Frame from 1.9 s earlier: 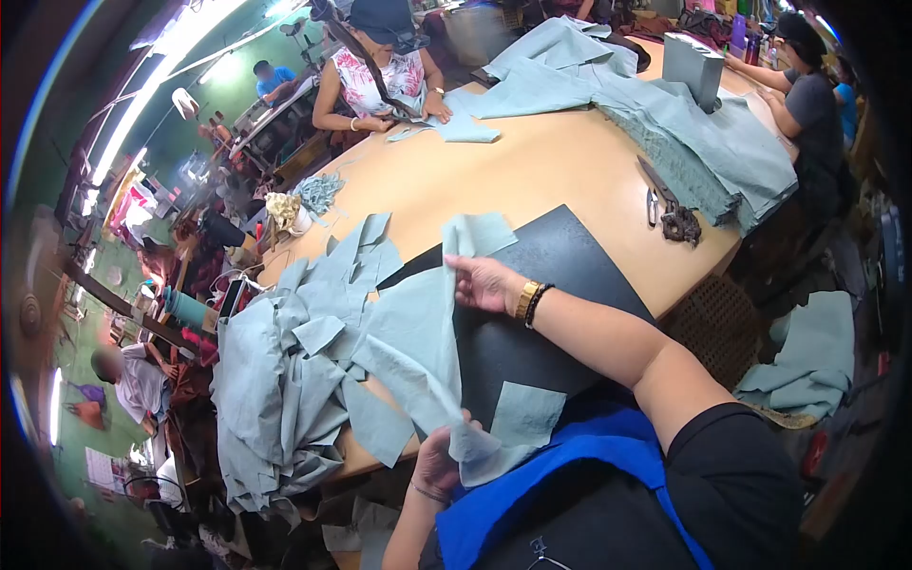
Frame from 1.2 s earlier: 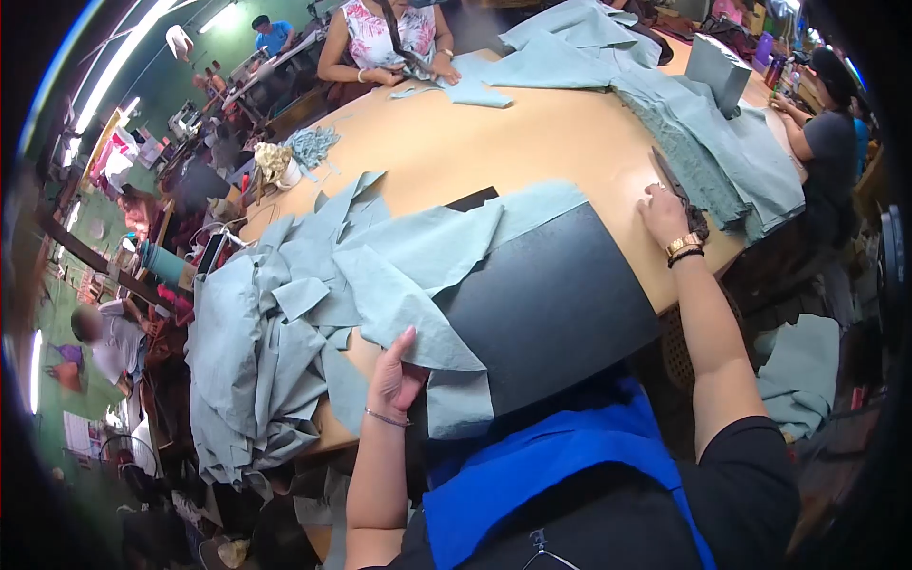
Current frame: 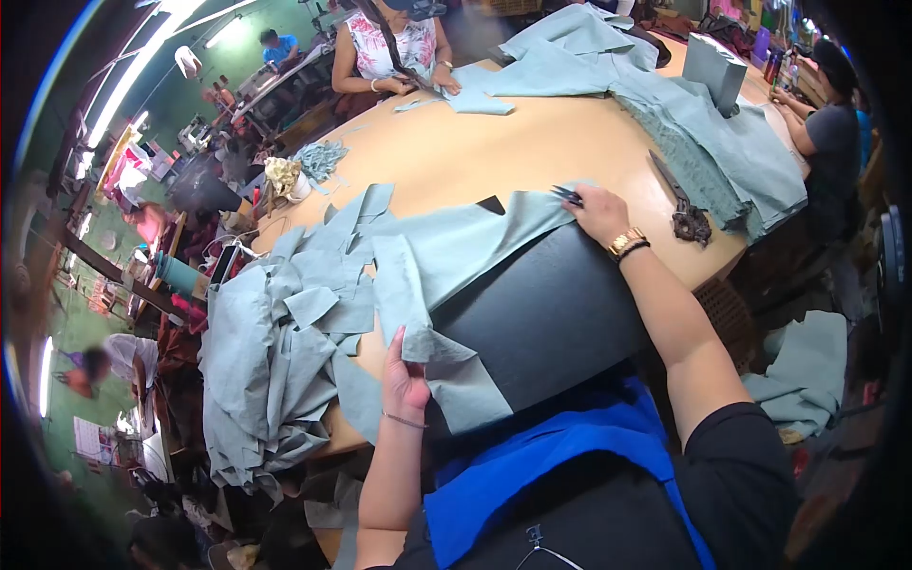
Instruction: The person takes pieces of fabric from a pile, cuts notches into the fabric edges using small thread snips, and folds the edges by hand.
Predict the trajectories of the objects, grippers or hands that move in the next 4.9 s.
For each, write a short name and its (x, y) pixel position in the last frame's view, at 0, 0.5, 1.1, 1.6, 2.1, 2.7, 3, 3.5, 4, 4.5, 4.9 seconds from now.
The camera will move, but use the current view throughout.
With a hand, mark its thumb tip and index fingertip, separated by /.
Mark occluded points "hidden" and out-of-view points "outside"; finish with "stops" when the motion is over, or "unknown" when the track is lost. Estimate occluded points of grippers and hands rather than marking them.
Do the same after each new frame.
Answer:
pale green fabric piece: (435, 264) (473, 269) (480, 257) (464, 256) (451, 263) (466, 246) (464, 243) (465, 244) (461, 247) (458, 256) (444, 274)
small black thread snips: (569, 197) (617, 217) (573, 256) (527, 269) (499, 242) (513, 293) (512, 299) (511, 311) (510, 321) stops
left hand: (398, 327)/(405, 322) (418, 328)/(417, 318) (404, 316)/(413, 311) (432, 334)/(433, 322) (403, 356)/(409, 346) (475, 283)/(466, 253) (471, 281)/(458, 246) (474, 285)/(458, 245) unknown
right hand: (564, 203)/(578, 201) (608, 223)/(623, 224) (569, 255)/(572, 256) (519, 270)/(519, 264) (492, 255)/(503, 240) (508, 291)/(500, 286) (517, 294)/(507, 292) (512, 304)/(498, 301) (511, 317)/(495, 310) (510, 323)/(483, 318) (510, 317)/(488, 317)

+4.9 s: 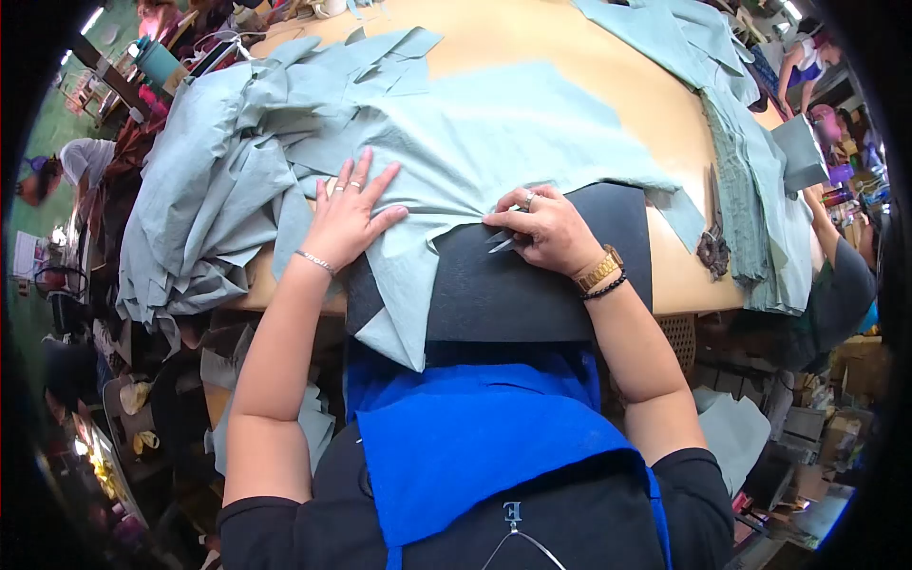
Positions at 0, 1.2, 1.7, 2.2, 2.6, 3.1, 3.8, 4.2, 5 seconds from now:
pale green fabric piece: (463, 150) (487, 149) (479, 163) (479, 152) (478, 155) (478, 157) (518, 160) (506, 141) (444, 125)
small black thread snips: (509, 241) (479, 306) (501, 225) (480, 281) (475, 279) (478, 284) (630, 213) (677, 190) (582, 217)
left hand: (403, 213)/(393, 164) (399, 250)/(414, 235) (417, 269)/(410, 239) (394, 286)/(381, 239) (396, 288)/(383, 240) (395, 286)/(380, 239) (342, 229)/(305, 183) (505, 202)/(506, 152) (509, 176)/(504, 173)
right hand: (516, 234)/(496, 221) (447, 332)/(464, 321) (454, 245)/(475, 240) (474, 260)/(453, 285) (468, 258)/(449, 286) (468, 264)/(453, 294) (556, 241)/(545, 249) (674, 197)/(674, 179) (577, 183)/(555, 197)

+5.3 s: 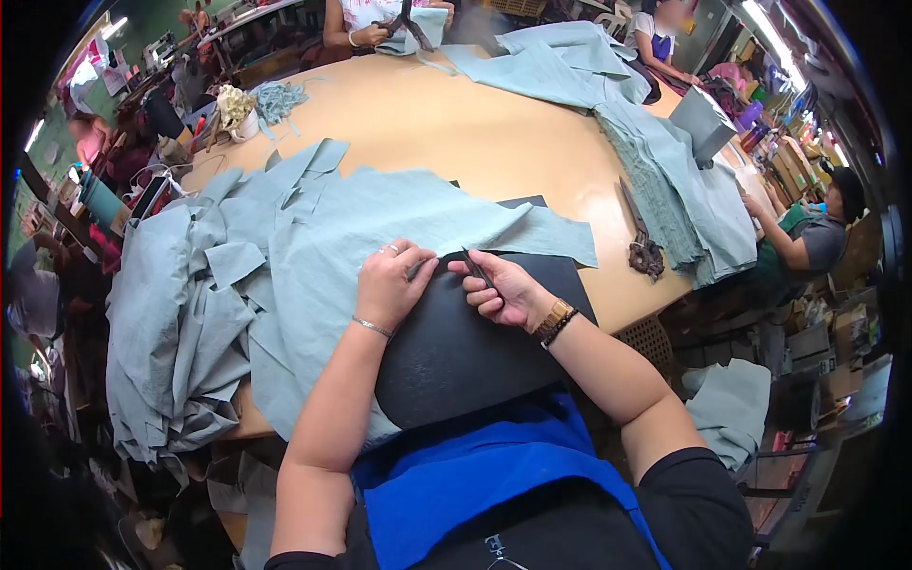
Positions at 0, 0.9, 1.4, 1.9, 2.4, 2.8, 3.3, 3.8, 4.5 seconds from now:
pale green fabric piece: (363, 235) (355, 238) (366, 237) (388, 296) (390, 349) (434, 355) (442, 341) (439, 347) (424, 349)
small black thread snips: (479, 272) (477, 275) (575, 236) (623, 214) stops
left hand: (432, 262)/(428, 259) (430, 261)/(428, 256) (410, 284)/(407, 256) (402, 197)/(353, 183) (391, 404)/(344, 332) (489, 326)/(472, 296) (468, 296)/(472, 286) (450, 296)/(465, 293) (422, 284)/(434, 280)
right hand: (471, 251)/(453, 266) (469, 255)/(454, 272) (571, 206)/(558, 215) (490, 317)/(502, 280) (551, 320)/(549, 303) (580, 214)/(572, 198) (505, 286)/(497, 282) (510, 302)/(496, 290) (493, 313)/(479, 292)

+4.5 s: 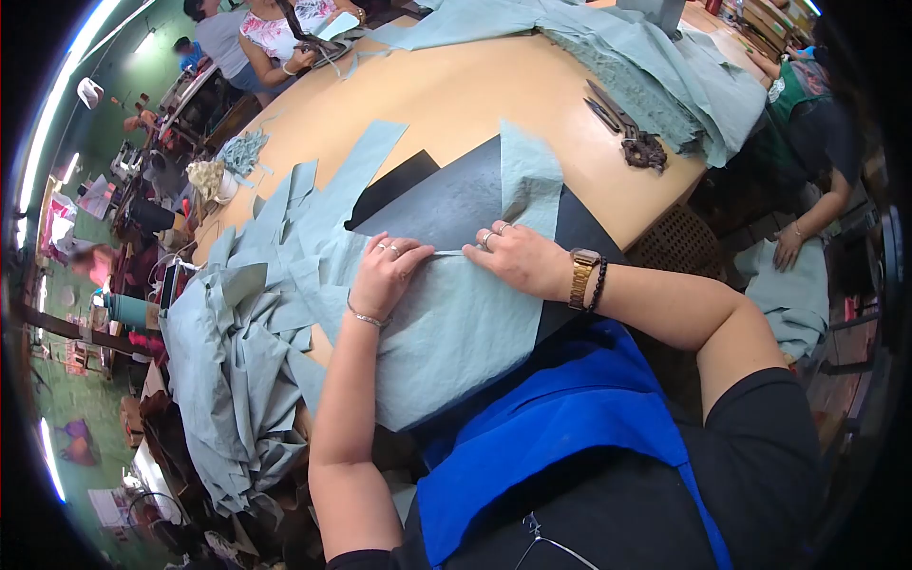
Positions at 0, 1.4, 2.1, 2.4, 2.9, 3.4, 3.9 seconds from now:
pale green fabric piece: (442, 321) (423, 321) (499, 296) stops
left hand: (418, 260)/(428, 252) (375, 277)/(365, 258) (473, 324)/(449, 307) (451, 229)/(443, 223) (443, 219)/(437, 224) (448, 212)/(442, 217) (438, 247)/(435, 240)
right hand: (493, 263)/(473, 247) (526, 258)/(528, 242) (477, 244)/(473, 222) (471, 236)/(469, 223) (473, 233)/(472, 223) (472, 232)/(457, 203) (470, 231)/(453, 206)

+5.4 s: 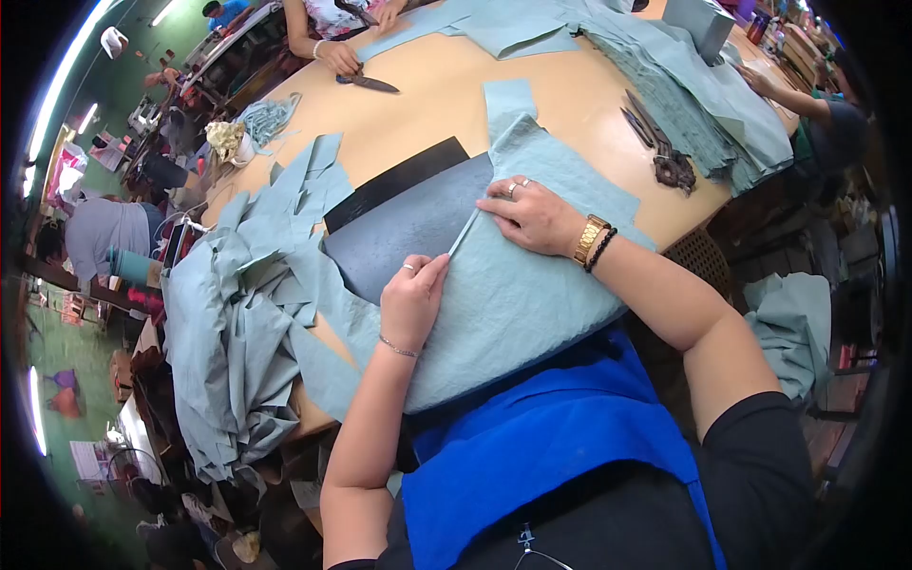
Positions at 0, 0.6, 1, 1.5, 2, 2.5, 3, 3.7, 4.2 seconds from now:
pale green fabric piece: (506, 285) (503, 285) (490, 312) (488, 305) (485, 317) (474, 323) (463, 318) (459, 327) (233, 514)
left hand: (444, 267)/(445, 260) (441, 271)/(443, 262) (420, 306)/(420, 296) (411, 315)/(414, 305) (382, 326)/(389, 321) (368, 331)/(377, 325) (363, 329)/(368, 326) (425, 397)/(381, 392) (210, 564)/(204, 545)
right hand: (503, 219)/(483, 205) (483, 251)/(479, 195) (464, 308)/(448, 259) (446, 342)/(429, 288) (444, 357)/(416, 302) (444, 367)/(407, 309) (444, 375)/(396, 312) (442, 357)/(417, 290) (451, 215)/(444, 194)

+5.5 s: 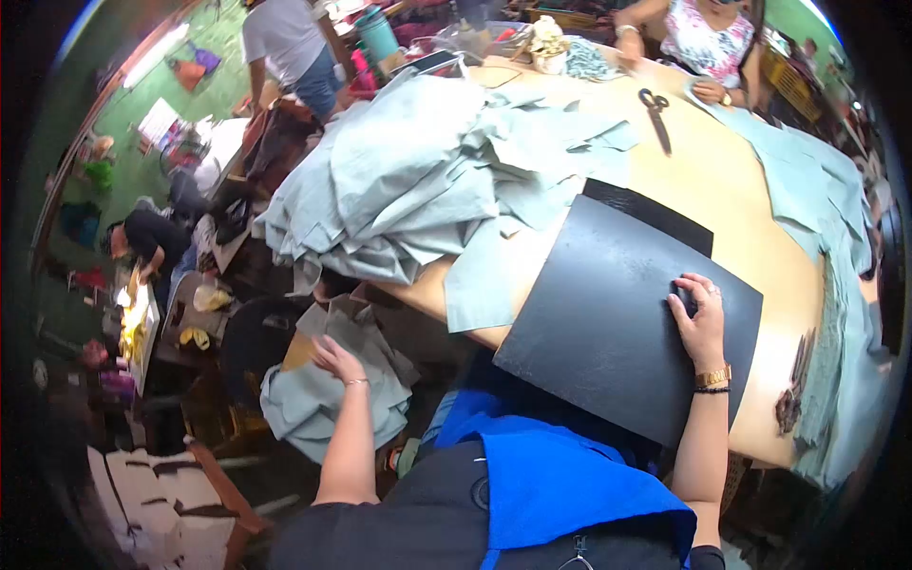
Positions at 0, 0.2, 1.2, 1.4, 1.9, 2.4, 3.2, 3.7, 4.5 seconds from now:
small black thread snips: (798, 359) (798, 359) (798, 359) (798, 359) (798, 359) (798, 356) (797, 352) (746, 339) (676, 351)
pale green fabric piece: (392, 150) (392, 150) (411, 104) (522, 63) (657, 284) (730, 354) (662, 254) (656, 247) (663, 256)
left hand: (330, 333)/(314, 333) (385, 192)/(365, 164) (354, 66)/(350, 71) outside (632, 332)/(634, 261) (544, 303)/(535, 289) (583, 333)/(571, 299) (609, 241)/(612, 244) (609, 301)/(610, 288)
right hand: (674, 299)/(680, 285) (675, 298)/(682, 285) (678, 297)/(684, 286) (683, 291)/(710, 258) (720, 313)/(718, 282) (795, 366)/(807, 384) (793, 356)/(799, 350) (733, 334)/(745, 337) (682, 325)/(657, 339)

